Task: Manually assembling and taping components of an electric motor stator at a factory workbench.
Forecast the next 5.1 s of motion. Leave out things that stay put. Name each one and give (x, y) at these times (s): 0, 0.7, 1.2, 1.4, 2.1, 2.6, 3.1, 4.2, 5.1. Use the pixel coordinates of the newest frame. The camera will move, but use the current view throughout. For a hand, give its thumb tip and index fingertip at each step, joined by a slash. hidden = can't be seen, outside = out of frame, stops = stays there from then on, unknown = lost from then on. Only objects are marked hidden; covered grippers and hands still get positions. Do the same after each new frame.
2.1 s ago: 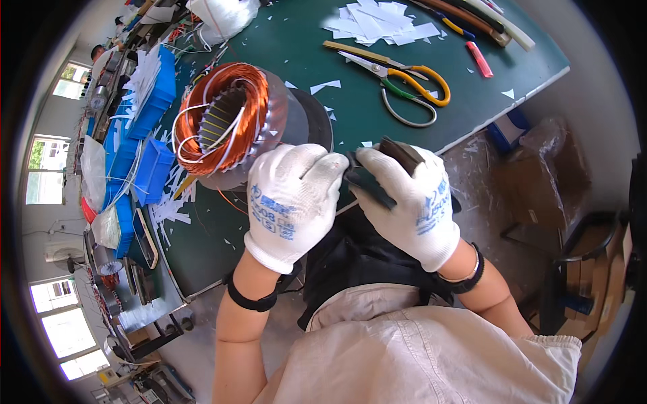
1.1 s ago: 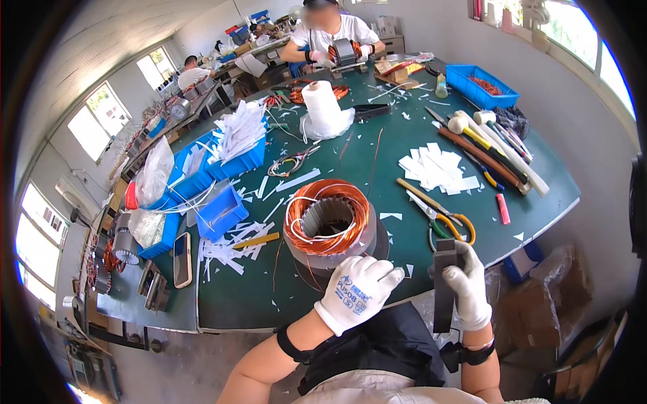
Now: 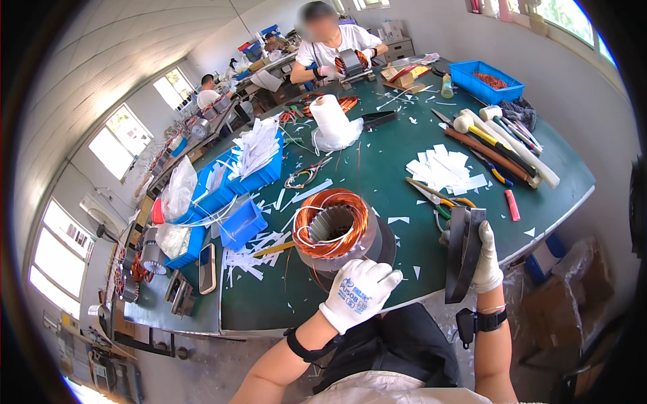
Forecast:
dark metal U-shaped wire scraper: (462, 252) (466, 268) (445, 289) (424, 299) (428, 302) (432, 307) (428, 322) (419, 303) (416, 304)
right hand: (486, 219)/(457, 219) (493, 230)/(456, 230) (417, 302)/(428, 279) (408, 308)/(416, 285) (409, 312)/(419, 288) (409, 313)/(420, 288) (414, 303)/(405, 299) (407, 309)/(410, 286) (411, 308)/(411, 296)

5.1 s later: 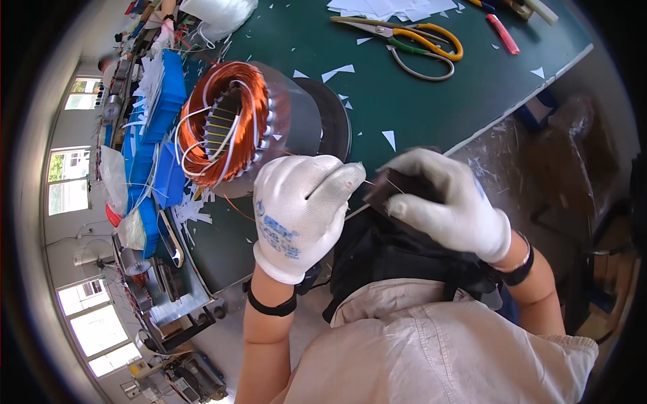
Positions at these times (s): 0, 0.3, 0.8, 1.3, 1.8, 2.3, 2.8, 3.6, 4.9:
dark metal U-shaped wire scraper: (408, 196) (432, 197) (538, 215) (571, 220) (520, 197) (501, 197) (502, 219) (410, 242) (407, 232)
dark round turntable base: (315, 129) (315, 129) (315, 129) (310, 138) (303, 147) (307, 148) (311, 146) (295, 145) (295, 145)
left hand: (341, 191)/(363, 172) (347, 188)/(367, 171) (432, 210)/(428, 174) (354, 195)/(349, 180) (282, 147)/(270, 120) (282, 103)/(260, 97) (303, 138)/(308, 114) (344, 176)/(352, 167) (340, 185)/(343, 178)
right hand: (401, 204)/(396, 183) (408, 209)/(406, 179) (520, 225)/(551, 181) (558, 221)/(601, 178) (497, 217)/(539, 158) (476, 216)/(518, 155) (480, 231)/(521, 171) (387, 196)/(371, 190) (376, 192)/(368, 186)

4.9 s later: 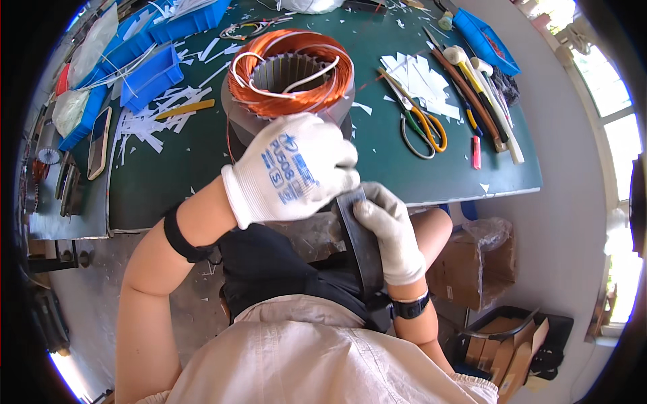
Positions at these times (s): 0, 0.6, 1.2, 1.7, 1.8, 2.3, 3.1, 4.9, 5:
dark metal U-shaped wire scraper: (362, 247) (391, 233) (386, 242) (385, 230) (373, 213) (377, 249) (395, 227) (381, 246) (389, 251)
left hand: (333, 187)/(343, 183) (340, 192)/(349, 187) (344, 199)/(354, 193) (345, 195)/(354, 190) (338, 191)/(351, 186) (337, 195)/(349, 191) (342, 191)/(357, 188) (347, 183)/(359, 182) (350, 186)/(362, 185)
right hand: (357, 207)/(344, 201) (364, 228)/(378, 208) (363, 235)/(383, 209) (363, 234)/(376, 206) (358, 215)/(364, 193) (385, 212)/(356, 216) (367, 223)/(389, 201) (383, 205)/(357, 210) (390, 209)/(362, 214)

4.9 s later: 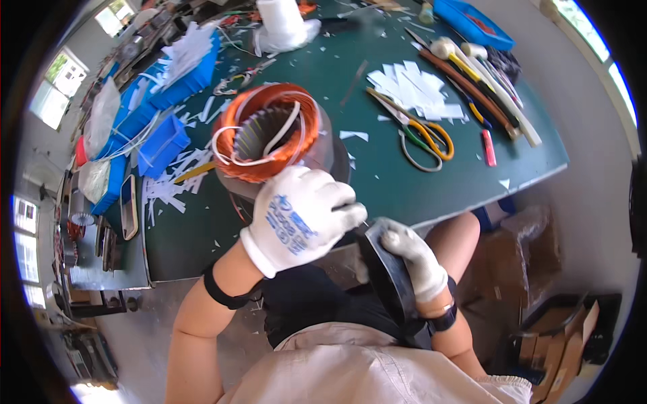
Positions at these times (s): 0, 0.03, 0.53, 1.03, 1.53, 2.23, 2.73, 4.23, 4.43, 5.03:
dark metal U-shaped wire scraper: (388, 273) (397, 277) (389, 235) (387, 228) (381, 271) (394, 244) (386, 234) (399, 279) (402, 277) hidden
dark round turntable base: (293, 176) (293, 176) (293, 176) (293, 176) (293, 176) (293, 176) (293, 176) (299, 187) stops
left hand: (343, 218)/(354, 215) (347, 220)/(357, 217) (348, 218)/(360, 213) (349, 217)/(358, 212) (347, 215)/(358, 210) (347, 216)/(356, 211) (338, 218)/(355, 212) (287, 118)/(283, 113) (286, 168)/(274, 148) unknown
right hand: (382, 232)/(362, 240) (390, 236)/(367, 243) (371, 243)/(380, 221) (366, 239)/(376, 218) (373, 233)/(361, 226) (369, 245)/(376, 225) (364, 242)/(373, 221) (399, 266)/(387, 234) (407, 265)/(389, 236) (405, 259)/(389, 230)

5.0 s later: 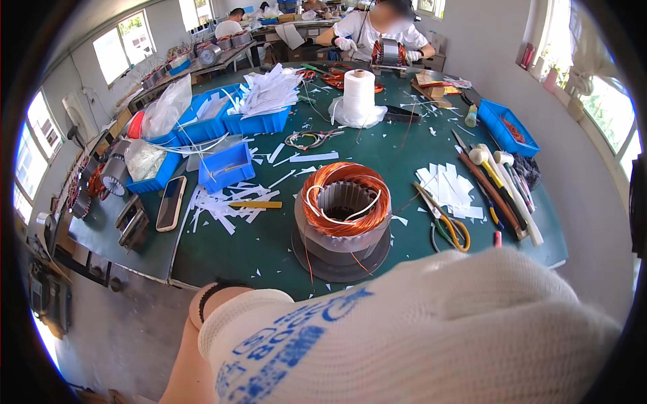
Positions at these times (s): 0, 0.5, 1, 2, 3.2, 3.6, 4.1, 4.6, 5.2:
dark metal U-shaped wire scraper: hidden hidden hidden hidden (444, 316) (416, 318) (390, 306) (385, 302) (384, 309)
left hand: (441, 363)/(451, 241) (291, 385)/(56, 135) unknown
right hand: (417, 323)/(406, 302) (413, 331)/(401, 307) (419, 331)/(409, 304) (423, 293)/(423, 265) (481, 301)/(446, 271) (449, 306)/(417, 275) (393, 272)/(378, 266) (387, 272)/(371, 269) (386, 277)/(373, 277)

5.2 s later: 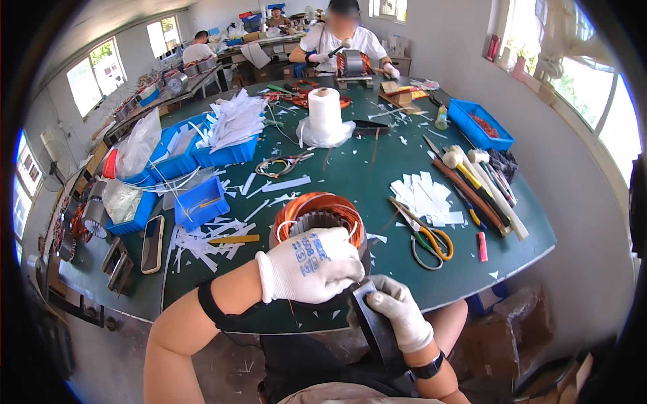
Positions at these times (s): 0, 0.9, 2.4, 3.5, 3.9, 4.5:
dark metal U-shaped wire scraper: (376, 325) (392, 305) (378, 316) (381, 302) (383, 329) (387, 298)
right hand: (374, 294)/(362, 294) (366, 314)/(382, 290) (374, 297)/(370, 283) (365, 299)/(372, 277) (385, 295)/(365, 295) (365, 302)/(378, 282)

